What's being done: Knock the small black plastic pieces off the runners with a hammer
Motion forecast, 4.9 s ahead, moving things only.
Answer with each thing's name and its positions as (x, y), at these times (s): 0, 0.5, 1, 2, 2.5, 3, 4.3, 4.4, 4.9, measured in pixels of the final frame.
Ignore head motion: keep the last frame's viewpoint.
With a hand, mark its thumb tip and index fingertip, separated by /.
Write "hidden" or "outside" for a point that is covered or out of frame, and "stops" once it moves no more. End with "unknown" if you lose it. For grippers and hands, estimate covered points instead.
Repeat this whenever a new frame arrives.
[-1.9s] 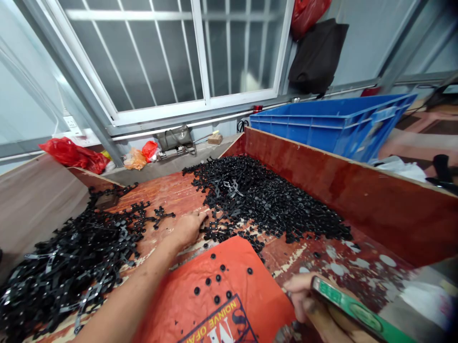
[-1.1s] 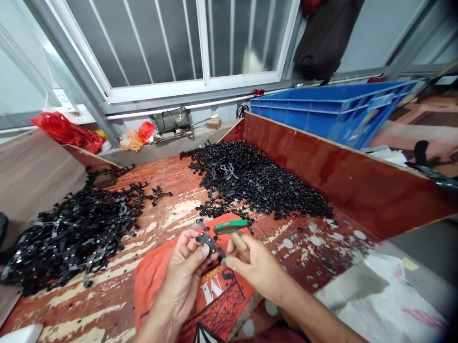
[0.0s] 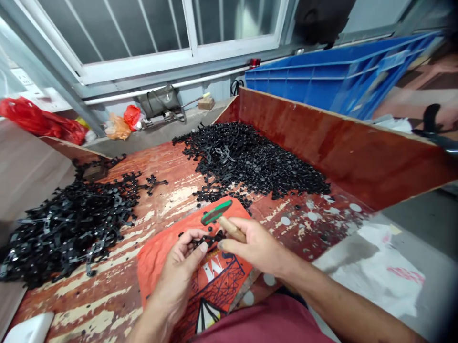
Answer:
green-headed hammer with wooden handle: (230, 227) (241, 217) (226, 241) (240, 241) (239, 247) (238, 248) (203, 241) (206, 226) (204, 234)
black branched plastic runner: (208, 241) (209, 228) (210, 250) (170, 252) (178, 237) (176, 239) (175, 236) (177, 238) (180, 241)
left hand: (211, 243)/(209, 236) (190, 243)/(185, 230) (201, 253)/(205, 241) (176, 253)/(176, 256) (186, 232)/(177, 248) (188, 235)/(182, 251) (183, 234)/(185, 243) (183, 234)/(184, 243) (177, 232)/(182, 228)
right hand: (222, 238)/(226, 240) (225, 227)/(228, 230) (220, 252)/(219, 255) (234, 251)/(229, 253) (236, 257)/(235, 261) (236, 256)/(231, 254) (204, 242)/(192, 226) (204, 238)/(192, 222) (205, 236)/(194, 224)

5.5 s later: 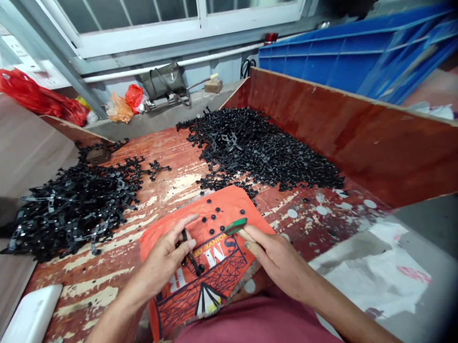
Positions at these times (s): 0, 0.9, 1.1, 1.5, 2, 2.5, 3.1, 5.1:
green-headed hammer with wooden handle: (247, 236) (225, 225) (238, 219) (247, 223) (244, 219) (246, 216) (237, 236) (240, 223)
black branched plastic runner: (190, 252) (214, 251) (219, 251) (210, 232) (214, 245) (202, 218) (204, 234) (190, 233)
left hand: (197, 238)/(195, 214) (232, 250)/(197, 208) (222, 243)/(197, 205) (210, 233)/(195, 211) (207, 240)/(203, 215) (200, 234)/(203, 229) (196, 234)/(196, 228) (198, 223)/(191, 226)
right hand: (248, 240)/(234, 234) (209, 242)/(212, 234) (221, 234)/(226, 228) (225, 235)/(233, 230) (224, 231)/(230, 228) (223, 233)/(231, 227) (220, 251)/(227, 250) (231, 231)/(227, 231)

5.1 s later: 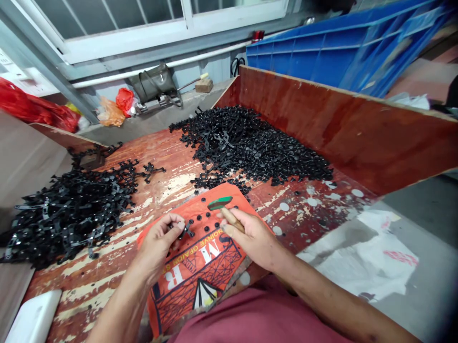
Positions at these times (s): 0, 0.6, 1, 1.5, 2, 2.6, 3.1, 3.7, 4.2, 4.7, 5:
green-headed hammer with wooden handle: (231, 218) (240, 224) (235, 224) (211, 205) (207, 214) (213, 203) (230, 208) (236, 226) (230, 218) (223, 220) (218, 226)
black branched plastic runner: (183, 232) (190, 220) (191, 220) (189, 223) (189, 222) (191, 222) (189, 231) (199, 234) stops
left hand: (190, 221)/(184, 225) (198, 214)/(190, 218) (196, 216)/(189, 218) (194, 214)/(189, 217) (194, 213)/(188, 219) (195, 214)/(190, 219) (193, 219)/(187, 226) (203, 225)/(199, 230) stops
right hand: (222, 227)/(219, 227) (239, 229)/(228, 217) (235, 228)/(222, 216) (214, 213)/(202, 191) (210, 217)/(198, 200) (212, 208)/(201, 198) (235, 213)/(221, 204) (244, 233)/(233, 227) (236, 225)/(221, 211) (231, 229)/(215, 211) (230, 233)/(213, 215)

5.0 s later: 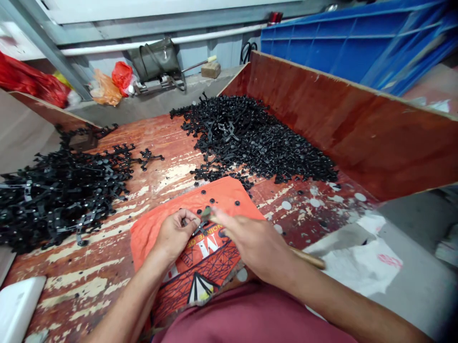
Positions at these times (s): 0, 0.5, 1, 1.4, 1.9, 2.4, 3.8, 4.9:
green-headed hammer with wooden handle: (219, 222) (218, 223) (212, 214) (210, 211) (218, 206) (211, 215) (236, 206) (224, 209)
black branched plastic runner: (198, 228) (195, 229) (203, 235) (208, 242) (203, 236) (192, 236) hidden (199, 207)
left hand: (203, 220)/(197, 225) (200, 219)/(195, 221) (203, 224)/(205, 213) (215, 252)/(215, 221) (210, 236)/(204, 210) (201, 225)/(201, 231) unknown
right hand: (232, 230)/(215, 210) (226, 230)/(212, 211) (211, 224)/(208, 222) (209, 231)/(209, 226) (212, 214)/(207, 213) (205, 226)/(201, 220) (237, 215)/(229, 210) (227, 214)/(214, 199)

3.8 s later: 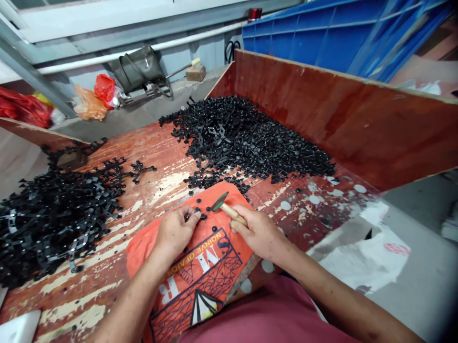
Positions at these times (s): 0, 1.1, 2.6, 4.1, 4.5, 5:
green-headed hammer with wooden handle: (233, 213) (220, 219) (225, 205) (246, 224) (248, 227) (247, 228)
black branched plastic runner: hidden (195, 218) (188, 217) (199, 255) (209, 247) (209, 245)
right hand: (235, 223)/(227, 218) (224, 224)/(209, 209) (223, 216)/(213, 204) (246, 233)/(234, 220) (251, 231)/(237, 218) (251, 233)/(237, 220)

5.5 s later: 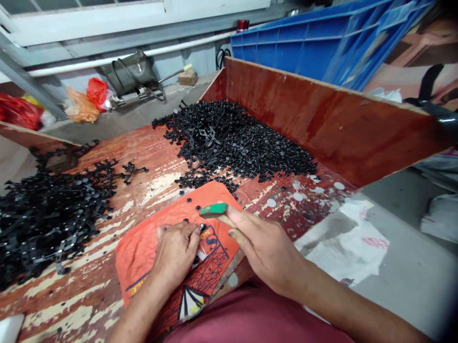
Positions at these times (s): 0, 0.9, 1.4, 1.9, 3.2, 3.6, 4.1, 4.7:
green-headed hammer with wooden handle: (228, 221) (221, 225) (222, 227) (220, 231) (207, 232) (226, 187) (213, 211) (229, 229)
black branched plastic runner: (198, 242) (200, 237) (192, 230) (129, 162) hidden hidden hidden hidden
black branched plastic runner: hidden hidden hidden hidden (167, 161) (180, 201) (196, 214) (185, 239)
left hand: (198, 228)/(197, 245) (197, 229)/(200, 242) (187, 232)/(188, 242) (124, 164)/(125, 163) (164, 168)/(162, 158) (171, 210)/(174, 194) (194, 230)/(198, 212) (184, 234)/(174, 256)
right hand: (232, 231)/(216, 206) (223, 232)/(211, 213) (224, 232)/(210, 219) (224, 238)/(210, 228) (203, 235)/(193, 235) (213, 197)/(210, 192) (203, 223)/(205, 224) (231, 238)/(223, 234)

